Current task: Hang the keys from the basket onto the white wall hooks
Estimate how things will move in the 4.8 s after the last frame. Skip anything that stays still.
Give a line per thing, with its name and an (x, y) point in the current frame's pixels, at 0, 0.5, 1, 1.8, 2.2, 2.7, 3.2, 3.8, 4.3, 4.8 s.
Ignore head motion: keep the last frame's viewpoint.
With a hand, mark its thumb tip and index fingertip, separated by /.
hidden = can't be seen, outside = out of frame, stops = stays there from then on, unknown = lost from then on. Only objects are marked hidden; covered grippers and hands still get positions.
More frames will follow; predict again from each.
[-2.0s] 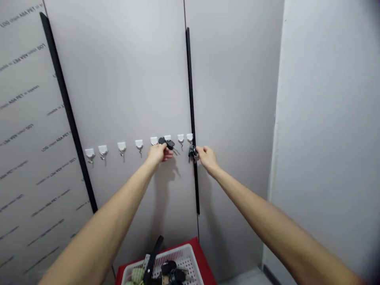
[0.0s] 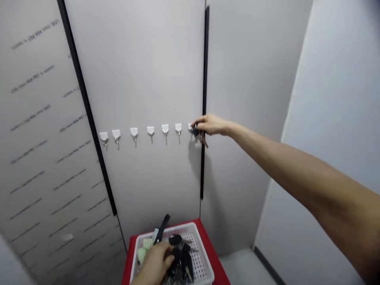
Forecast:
green charm keychain with black strap: (148, 245) (148, 245) (148, 245) (148, 245) (151, 244) (150, 238) (146, 224) (113, 203) (108, 181) (112, 183)
left hand: (171, 257)/(175, 254) (152, 254)/(157, 245) (141, 168)/(149, 193) (147, 220)/(148, 231) (143, 239)/(145, 242) (145, 225)/(145, 226) (143, 222)/(146, 218) (111, 180)/(112, 178) (100, 158)/(101, 159) (106, 176)/(104, 170)
right hand: (199, 130)/(193, 129) (188, 244)/(182, 242) (173, 162)/(170, 185) (148, 218)/(155, 232) (166, 249)/(158, 243) (157, 230)/(152, 231) (145, 203)/(149, 196) (107, 162)/(108, 166) (102, 143)/(102, 151) unknown

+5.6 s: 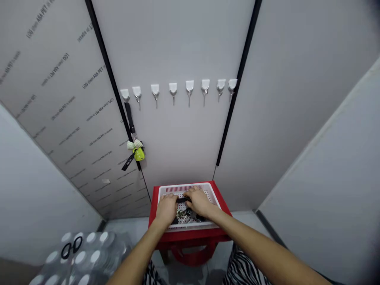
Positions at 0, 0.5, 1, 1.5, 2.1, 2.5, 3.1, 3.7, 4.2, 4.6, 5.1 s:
black car fob with leather loop: (183, 200) (183, 187) (162, 155) (143, 127) (144, 130) stops
black keys on silver clip: hidden hidden hidden hidden hidden hidden (190, 195) (184, 192) (176, 182) (164, 150) (156, 118)
left hand: (177, 203)/(179, 200) (178, 180)/(177, 176) (162, 154)/(162, 150) (140, 123)/(141, 121) (151, 160)/(151, 156) (179, 201)/(181, 196) (182, 198)/(183, 196) (180, 184)/(183, 185) (173, 169)/(177, 169) (158, 150)/(157, 144) (153, 125)/(151, 117)
right hand: (187, 202)/(184, 199) (183, 189)/(180, 188) (155, 138)/(155, 141) (134, 107)/(135, 113) (164, 157)/(162, 157) (195, 197)/(191, 194) (198, 194)/(193, 194) (185, 191)/(180, 187) (177, 178)/(174, 177) (162, 141)/(163, 147) (153, 104)/(151, 112)

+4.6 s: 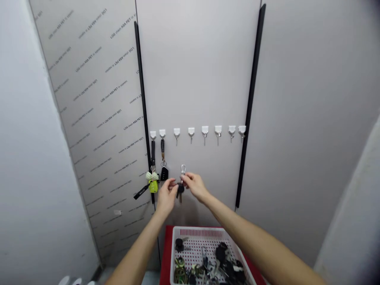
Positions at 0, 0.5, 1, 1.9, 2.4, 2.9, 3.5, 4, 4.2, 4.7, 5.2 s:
black keys on silver clip: (181, 185) (175, 153) (177, 156) stops
black and brass keys on silver clip: hidden hidden hidden (204, 264) (202, 257) (197, 213) (191, 154) (191, 157) stops
bunch of small black-headed keys: hidden hidden hidden hidden hidden hidden hidden (216, 250) (216, 250) (219, 257) (214, 243)
left hand: (177, 185)/(177, 179) (175, 162)/(173, 155) (189, 224)/(190, 215) (204, 257)/(203, 247) (206, 254)/(206, 249) (199, 204)/(199, 199) (192, 158)/(192, 151) (193, 187)/(192, 178) (204, 234)/(206, 223) (213, 264)/(214, 249) (214, 251)/(213, 237)
right hand: (182, 177)/(182, 183) (175, 144)/(173, 150) (198, 207)/(194, 207) (213, 268)/(206, 264) (207, 260)/(206, 258) (200, 207)/(196, 207) (192, 144)/(192, 147) (200, 172)/(198, 169) (215, 229)/(210, 227) (226, 265)/(219, 253) (221, 236)/(218, 239)

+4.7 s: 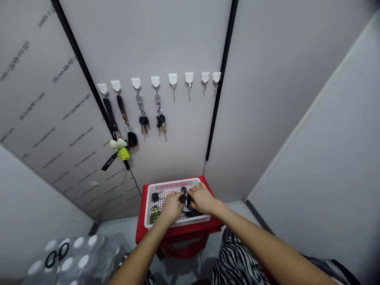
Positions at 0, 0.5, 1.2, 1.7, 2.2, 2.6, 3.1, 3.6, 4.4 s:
bunch of small black-headed keys: (186, 199) (182, 190) (175, 174) (175, 123) (173, 98) stops
pair of black-headed keys: hidden hidden (180, 195) (180, 195) (180, 195) (180, 195) (179, 195) (182, 184) (190, 93)
left hand: (182, 205)/(184, 194) (182, 196)/(183, 186) (174, 170)/(173, 166) (171, 129)/(171, 124) (171, 101)/(170, 95) (172, 170)/(174, 164) (174, 199)/(176, 193) (181, 189)/(182, 182) (187, 105)/(185, 95)
right hand: (192, 203)/(187, 196) (188, 185)/(186, 187) (181, 174)/(176, 171) (178, 114)/(176, 117) unknown

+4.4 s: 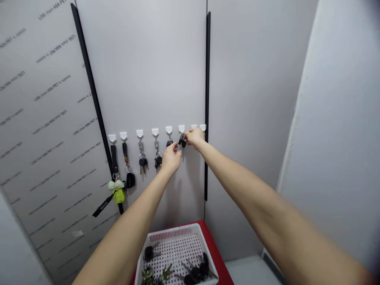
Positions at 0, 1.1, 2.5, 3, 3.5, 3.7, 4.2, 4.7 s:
black-headed keys on ring: (192, 277) (193, 271) (196, 144) stops
black-headed keys on ring: (204, 268) (204, 268) (204, 268) (204, 268) (191, 274) (191, 273) (199, 209) (205, 141)
left hand: (180, 152)/(178, 143) (184, 271)/(193, 264) (195, 153)/(192, 145) (187, 234)/(190, 225) (182, 270)/(188, 261) (182, 271)/(187, 261) (195, 216)/(197, 204) (204, 151)/(203, 142)
right hand: (184, 133)/(184, 136) (199, 256)/(198, 258) (198, 137)/(196, 139) (199, 219)/(192, 218) (200, 273)/(201, 268) (201, 270)/(201, 270) (202, 199)/(200, 201) (208, 135)/(206, 136)

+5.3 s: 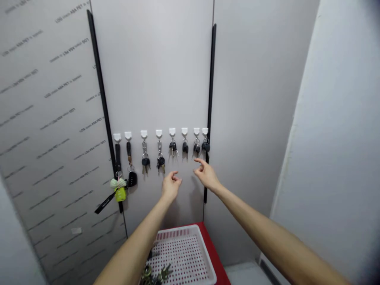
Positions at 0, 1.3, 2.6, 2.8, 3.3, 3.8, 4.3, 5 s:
green charm keychain with black strap: (119, 182) (111, 180) (166, 232) (158, 247) stops
black car fob with leather loop: (131, 169) (118, 165) (176, 239) (190, 249) stops
black keys on silver clip: (145, 159) (148, 148) (182, 227) (188, 241) stops
black and brass keys on silver clip: (160, 159) (160, 159) (160, 159) (160, 159) (150, 128) (150, 147) (157, 129) (152, 147)
bunch of small black-headed keys: (173, 147) (173, 147) (173, 147) (173, 147) (174, 126) (163, 178) (174, 183) (182, 199)
left hand: (180, 179)/(178, 171) (110, 155)/(112, 156) (170, 245)/(175, 233) (165, 180)/(162, 174) (155, 131)/(155, 131) (151, 155)/(152, 156) (156, 129)/(155, 133) (151, 150)/(152, 158)
right hand: (196, 168)/(194, 159) (147, 143)/(144, 143) unknown

